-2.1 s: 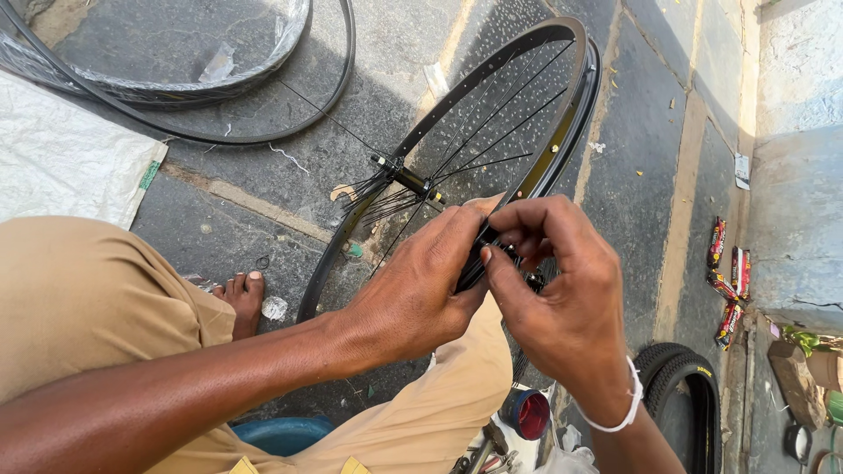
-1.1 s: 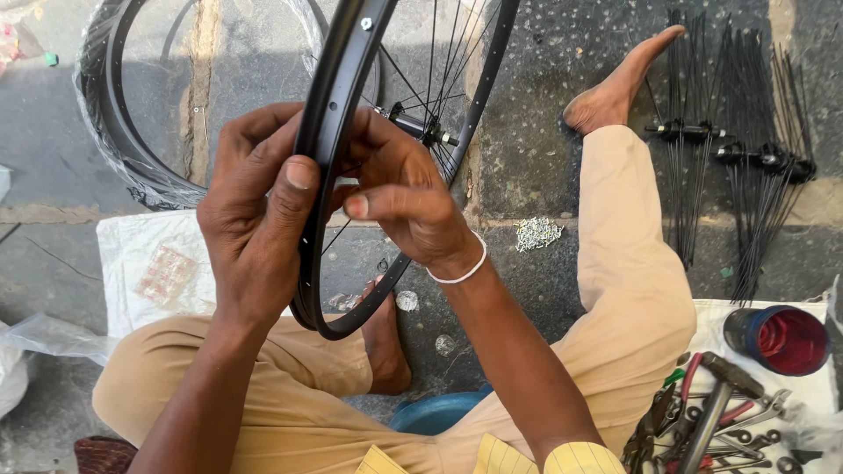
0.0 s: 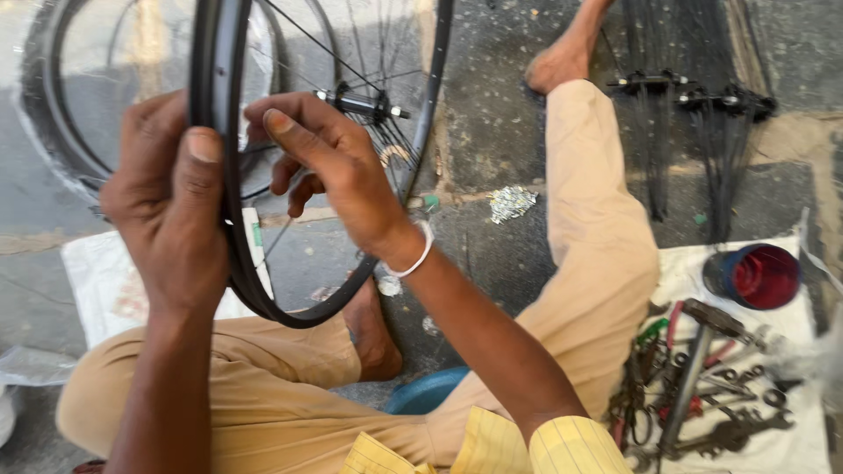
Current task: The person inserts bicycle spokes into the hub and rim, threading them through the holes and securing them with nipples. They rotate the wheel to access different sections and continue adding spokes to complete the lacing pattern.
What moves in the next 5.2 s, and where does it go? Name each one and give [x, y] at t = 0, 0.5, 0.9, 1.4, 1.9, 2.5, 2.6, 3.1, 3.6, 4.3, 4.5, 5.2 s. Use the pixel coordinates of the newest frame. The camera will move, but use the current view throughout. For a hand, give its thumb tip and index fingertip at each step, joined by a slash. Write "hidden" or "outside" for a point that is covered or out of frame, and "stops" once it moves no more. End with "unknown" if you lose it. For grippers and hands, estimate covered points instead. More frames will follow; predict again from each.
black bicycle wheel with hub and spokes: [329, 105] [333, 134] [335, 155] [338, 182] [314, 175] [316, 176] [314, 176] [309, 176] [307, 173] [329, 136] [320, 126] [286, 91]
round metal spoke wrench: hidden [607, 307] [607, 307] [283, 248] [204, 263] [212, 256] [204, 257] [195, 256] [210, 258] [444, 252] [439, 241] [439, 241]
right hand: [286, 124]/[261, 125] [645, 339]/[651, 329] [602, 303]/[605, 293] [283, 278]/[308, 224] [232, 273]/[212, 234] [206, 266]/[188, 215] [204, 274]/[179, 217] [205, 269]/[212, 244] [217, 251]/[211, 227] [446, 261]/[451, 252] [470, 227]/[483, 219] [538, 198]/[543, 194]

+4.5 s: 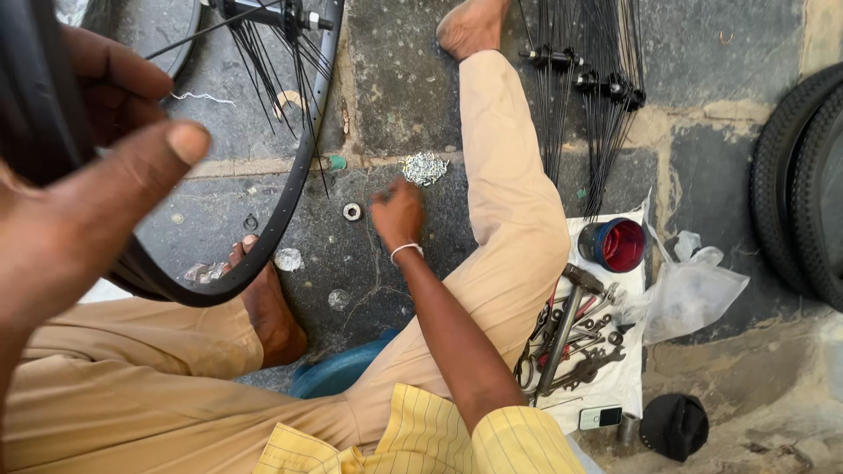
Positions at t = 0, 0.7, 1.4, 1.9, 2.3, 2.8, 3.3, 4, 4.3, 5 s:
black bicycle wheel with hub and spokes: [204, 66] [156, 11] [149, 67] [111, 95] [113, 91] [133, 102] [138, 99] [145, 79] [119, 61] [116, 88]
small silver spoke nipple: hidden hidden [472, 26] [360, 55] [197, 97] [214, 126] hidden hidden hidden hidden
left hand: [206, 149]/[145, 91] [266, 180]/[180, 113] [300, 190]/[216, 87] [320, 186]/[227, 85] [321, 187]/[246, 99] [324, 196]/[257, 105] [315, 184]/[257, 113] [74, 148]/outside outside outside
right hand: [377, 192]/[391, 183] [445, 164]/[450, 160] [493, 22]/[471, 15] [199, 117]/outside [202, 119]/[161, 37] [225, 144]/[222, 121] [211, 139]/[231, 119] [239, 128]/[196, 111] [47, 136]/outside [360, 222]/[356, 207]

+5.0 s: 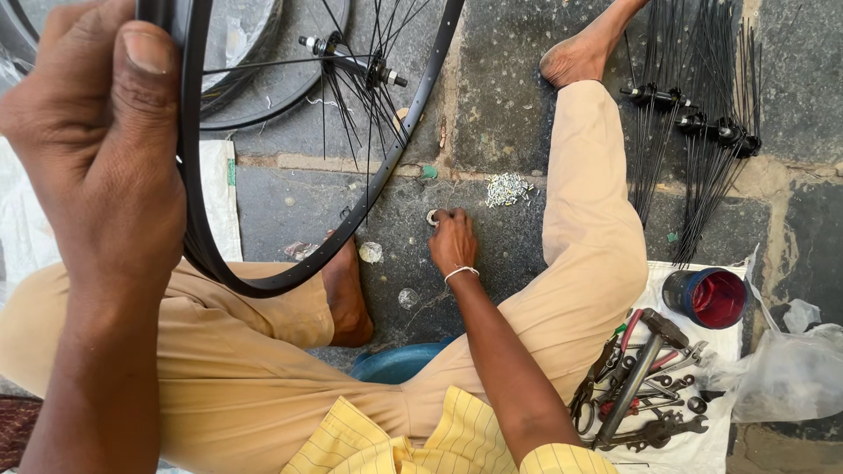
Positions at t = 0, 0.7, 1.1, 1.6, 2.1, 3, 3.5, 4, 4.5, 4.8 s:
black bicycle wheel with hub and spokes: [323, 66] [329, 39] [334, 35] [341, 48] [326, 43] [347, 56] [351, 56] [353, 46] [341, 53] [337, 50]
round metal spoke wrench: [433, 217] [284, 83] [213, 82] [199, 80] [190, 84] [206, 89] [215, 90] [327, 67] [312, 140] [318, 132]
left hand: [156, 100]/[180, 46] [151, 56]/[174, 26] [153, 35]/outside [140, 54]/[156, 117] [127, 28]/[145, 69] [147, 50]/[157, 77] [157, 61]/[161, 90] [169, 64]/[170, 70] [144, 58]/[168, 95] [140, 64]/[167, 102]
right hand: [439, 234]/[438, 219] [269, 125]/[302, 84] [207, 118]/[214, 53] [231, 83]/[202, 59] [194, 122]/[169, 57] [203, 128]/[208, 48] [205, 129]/[215, 74] [317, 32]/[295, 28] [236, 134]/[245, 118] [245, 110]/[252, 91]

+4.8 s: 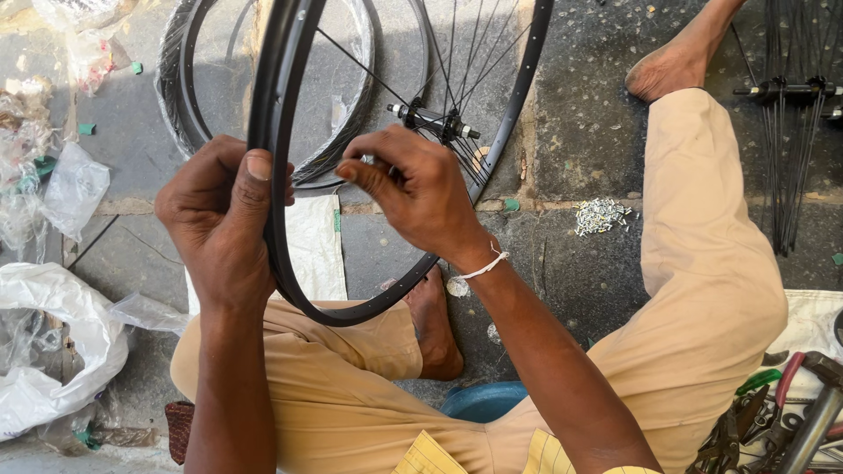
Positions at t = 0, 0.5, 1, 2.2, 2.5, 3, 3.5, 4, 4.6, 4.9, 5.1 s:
black bicycle wheel with hub and spokes: [406, 118] [417, 129] [415, 131] [430, 135] [435, 129] [438, 130] [438, 135] stops
round metal spoke wrench: [396, 187] [404, 175] [399, 175] [399, 181] [406, 178] [408, 177] [411, 178] hidden hidden hidden hidden
left hand: [262, 159]/[281, 181] [256, 160]/[281, 184] [251, 160]/[277, 191] [277, 197]/[274, 177] [291, 189]/[294, 173] [293, 194]/[292, 172] [305, 178]/[301, 162] [294, 189]/[320, 195] [307, 201]/[313, 177] [261, 198]/[308, 167] [317, 215]/[334, 147]
right hand: [337, 178]/[343, 161] [344, 179]/[346, 164] [343, 177]/[345, 165] [341, 186]/[346, 175] [350, 181]/[359, 169] [353, 178]/[362, 173] [354, 181]/[362, 169] [353, 196]/[361, 180] [364, 203]/[371, 184] [363, 210]/[370, 193] [365, 209]/[370, 193]

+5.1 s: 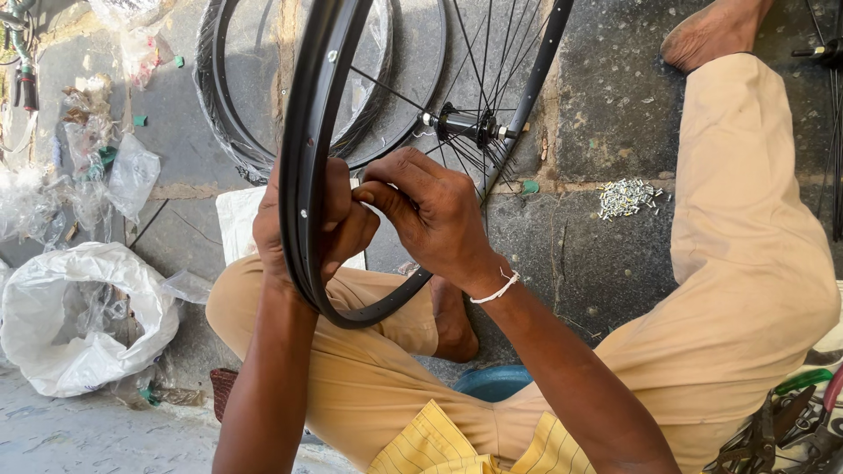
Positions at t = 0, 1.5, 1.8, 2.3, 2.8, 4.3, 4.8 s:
black bicycle wheel with hub and spokes: [428, 121] [401, 132] [399, 130] [400, 130] [414, 128] [419, 129] [412, 131]
round metal spoke wrench: hidden [339, 203] [321, 195] [290, 203] [309, 210] [302, 204] [369, 155]
left hand: [303, 197]/[319, 130] [275, 192]/[295, 160] [273, 192]/[290, 158] [254, 196]/[268, 164] [272, 193]/[280, 187] [276, 189]/[285, 186] [318, 161]/[331, 144]
right hand: [358, 192]/[364, 175] [349, 222]/[371, 192] [324, 213]/[348, 166] [318, 230]/[312, 167] [313, 212]/[299, 167] [312, 230]/[316, 200] [373, 159]/[392, 135]

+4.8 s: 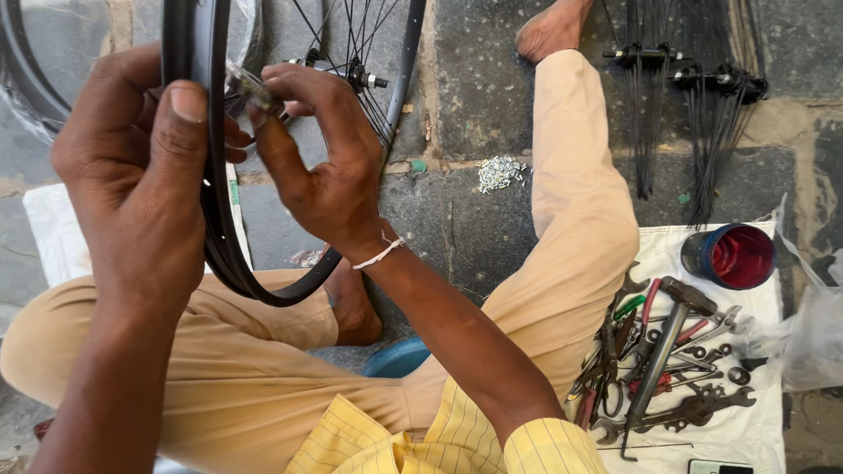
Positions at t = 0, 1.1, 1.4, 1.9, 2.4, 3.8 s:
black bicycle wheel with hub and spokes: [296, 79] [252, 50] [292, 43] [300, 22] [290, 28] [286, 26]
round metal spoke wrench: [253, 90] [414, 193] [431, 204] stops
left hand: [186, 102]/[199, 91] [278, 155]/[203, 37] [338, 205]/[291, 144] [355, 203]/[311, 164] [336, 178]/[298, 148] [328, 208]/[295, 169]
right hand: [253, 115]/[273, 88] [423, 151]/[422, 147] [351, 156]/[336, 146] [362, 81]/[378, 89] [374, 111]/[373, 118] [223, 35]/[240, 10]

